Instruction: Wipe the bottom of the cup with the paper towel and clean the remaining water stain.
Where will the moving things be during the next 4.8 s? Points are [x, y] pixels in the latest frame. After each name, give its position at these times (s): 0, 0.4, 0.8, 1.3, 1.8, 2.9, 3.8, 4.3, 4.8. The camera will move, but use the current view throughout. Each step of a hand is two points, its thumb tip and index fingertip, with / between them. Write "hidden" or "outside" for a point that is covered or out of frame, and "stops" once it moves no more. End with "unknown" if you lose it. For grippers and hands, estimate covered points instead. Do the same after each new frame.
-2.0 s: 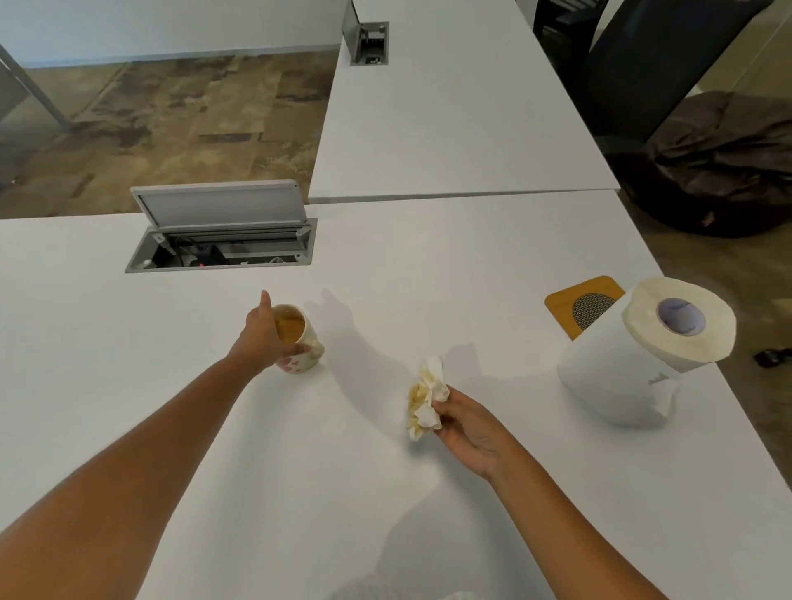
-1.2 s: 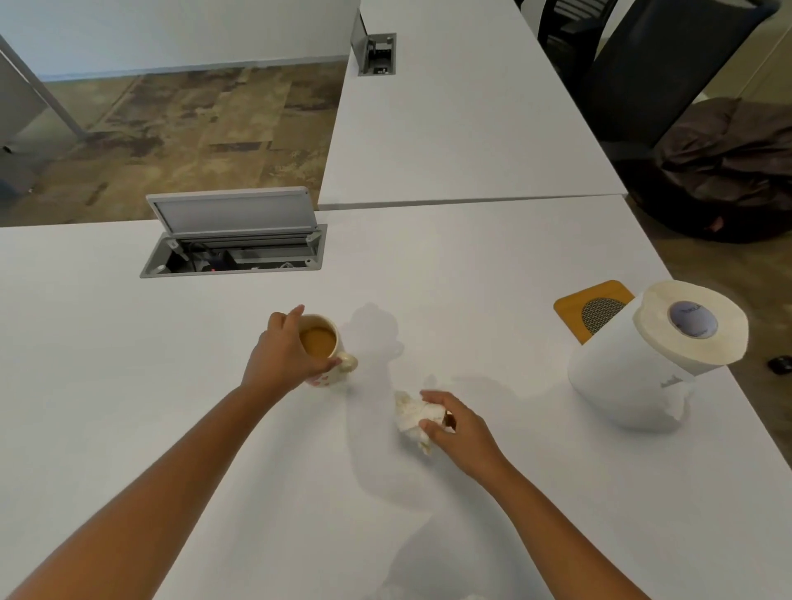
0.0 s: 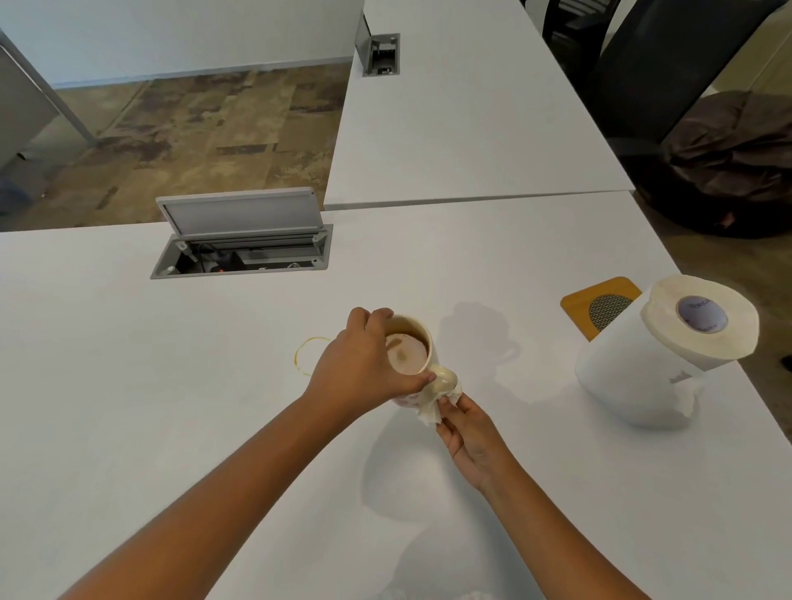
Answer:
cream mug with pink pattern: [408, 359] [426, 352] [447, 347] [452, 323] [440, 321] [397, 354] [407, 352] [415, 338] [426, 348]
crumpled paper towel: [438, 400] [455, 390] [469, 382] [451, 383] [431, 384] [441, 381] [440, 384] [428, 384] [420, 396]
left hand: [437, 375]/[393, 304] [453, 368]/[416, 295] [472, 362]/[438, 287] [480, 334]/[447, 259] [470, 331]/[435, 257] [424, 369]/[385, 302] [437, 366]/[392, 301] [447, 350]/[396, 286] [460, 358]/[405, 293]
right hand: [438, 395]/[431, 378] [461, 386]/[454, 369] [469, 354]/[457, 341] [458, 332]/[442, 312] [435, 369]/[418, 353] [444, 383]/[439, 366] [448, 394]/[438, 377] [437, 396]/[428, 381] [415, 394]/[408, 376]

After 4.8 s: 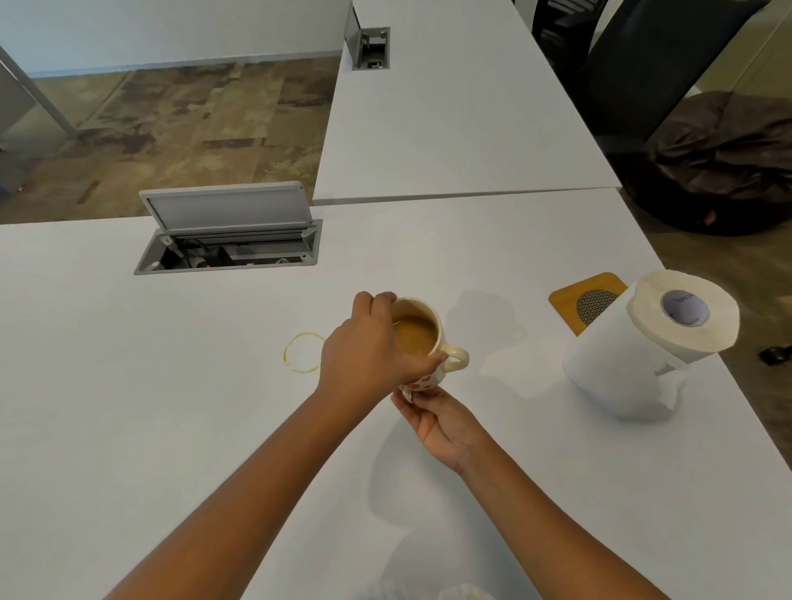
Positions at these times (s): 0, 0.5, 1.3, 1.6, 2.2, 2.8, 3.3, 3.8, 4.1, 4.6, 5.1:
cream mug with pink pattern: [416, 343] [402, 354] [281, 364] [238, 368] [227, 355] [257, 350] [273, 349] [282, 343] [282, 341] [271, 343] [271, 343]
crumpled paper towel: [410, 391] [434, 374] [370, 363] [350, 359] [316, 339] [419, 340] [331, 377] [478, 384] [393, 412] [349, 386] [398, 409]
left hand: [449, 352]/[394, 288] [429, 362]/[379, 304] [293, 367]/[242, 323] [243, 367]/[195, 330] [229, 348]/[186, 314] [257, 352]/[221, 309] [274, 352]/[242, 308] [288, 344]/[253, 309] [293, 343]/[253, 310] [309, 378]/[302, 356] [392, 380]/[414, 403]
right hand: [405, 389]/[398, 371] [429, 367]/[418, 348] [382, 372]/[387, 362] [350, 361]/[348, 341] [295, 350]/[292, 326] [421, 353]/[414, 331] [323, 397]/[307, 379] [475, 421]/[479, 400] [387, 421]/[387, 438] [356, 396]/[351, 359] [412, 390]/[383, 381]

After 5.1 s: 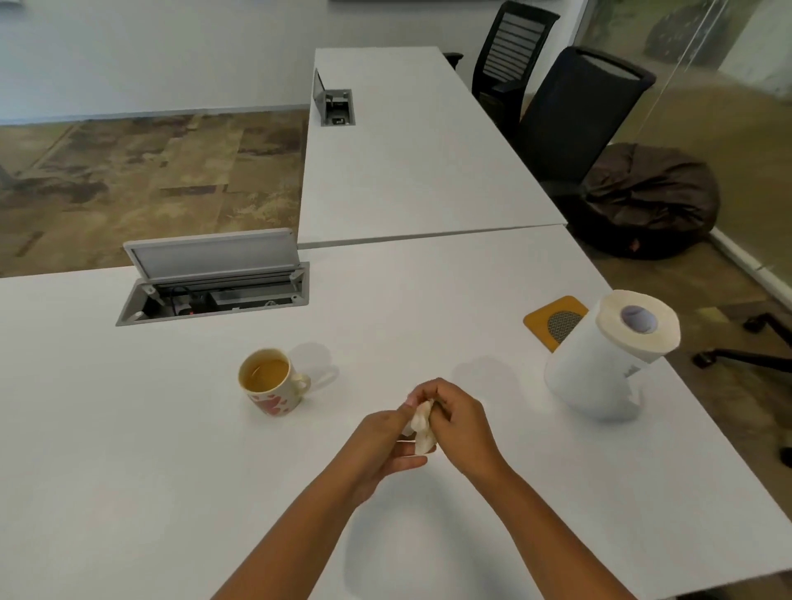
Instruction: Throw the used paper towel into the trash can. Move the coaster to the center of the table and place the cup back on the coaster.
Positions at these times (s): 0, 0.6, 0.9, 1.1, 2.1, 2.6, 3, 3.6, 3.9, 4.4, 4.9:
crumpled paper towel: [422, 427] [476, 429] [493, 433] [494, 418] [714, 592] outside hidden hidden hidden hidden hidden
left hand: [415, 400]/[434, 420] [463, 420]/[472, 416] [486, 427]/[495, 423] [484, 415]/[477, 390] outside outside [665, 545]/[693, 543] [495, 383]/[512, 375] [506, 333]/[499, 317] [540, 318]/[529, 309] [535, 310]/[508, 322]
right hand: [431, 408]/[408, 401] [493, 410]/[469, 396] [491, 413]/[473, 405] [487, 405]/[478, 391] outside outside outside [530, 362]/[524, 351] [514, 335]/[529, 324] [509, 335]/[539, 321] [495, 346]/[512, 339]

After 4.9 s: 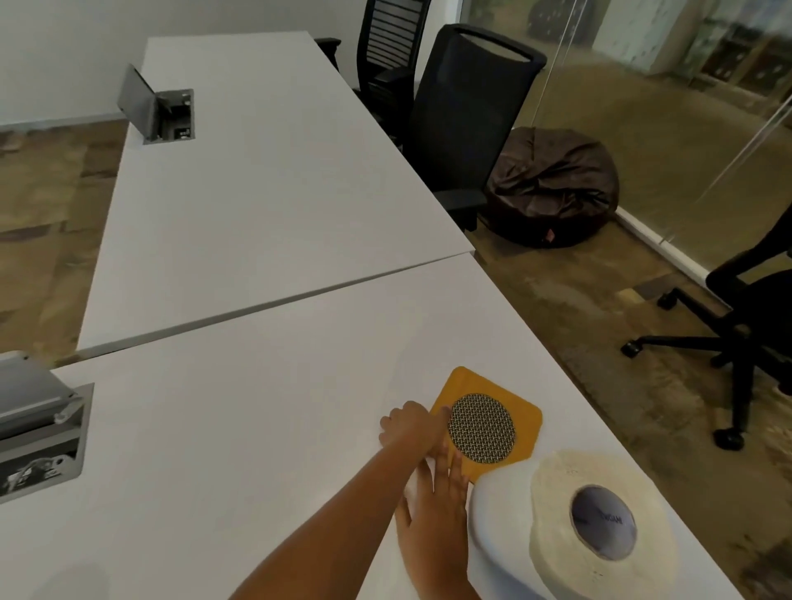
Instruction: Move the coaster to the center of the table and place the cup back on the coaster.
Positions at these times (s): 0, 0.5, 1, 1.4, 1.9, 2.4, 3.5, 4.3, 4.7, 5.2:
square wooden coaster with mesh center: [481, 428] [376, 447] [255, 580] outside outside outside outside outside stops
left hand: [446, 403]/[415, 417] [336, 461]/[324, 465] outside outside outside outside outside outside outside outside
right hand: [396, 479]/[421, 453] [346, 512]/[347, 489] outside/[311, 537] outside outside outside outside outside outside outside

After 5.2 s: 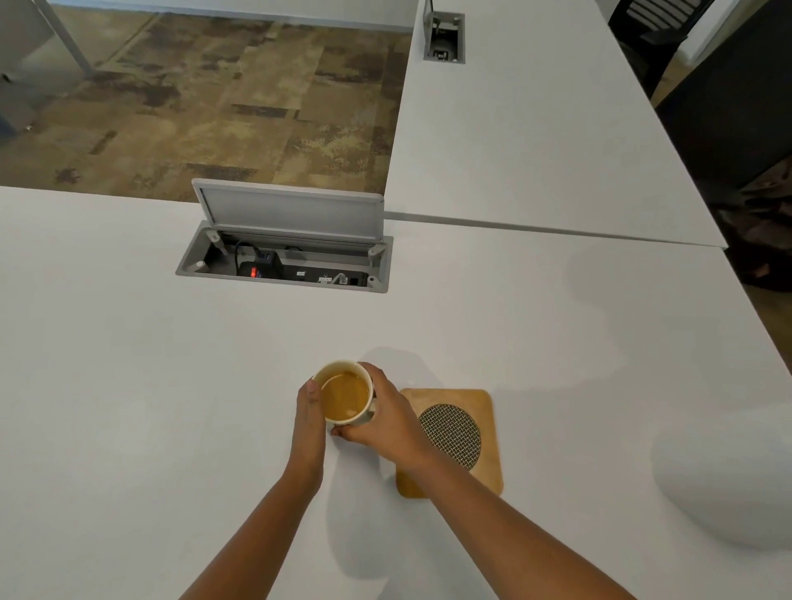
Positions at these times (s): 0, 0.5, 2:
cream mug with pink pattern: [345, 395] [397, 408] [464, 433]
left hand: [313, 384]/[328, 372] [370, 394]/[381, 383] [443, 403]/[456, 408]
right hand: [327, 432]/[351, 367] [378, 445]/[403, 378] [449, 471]/[475, 393]

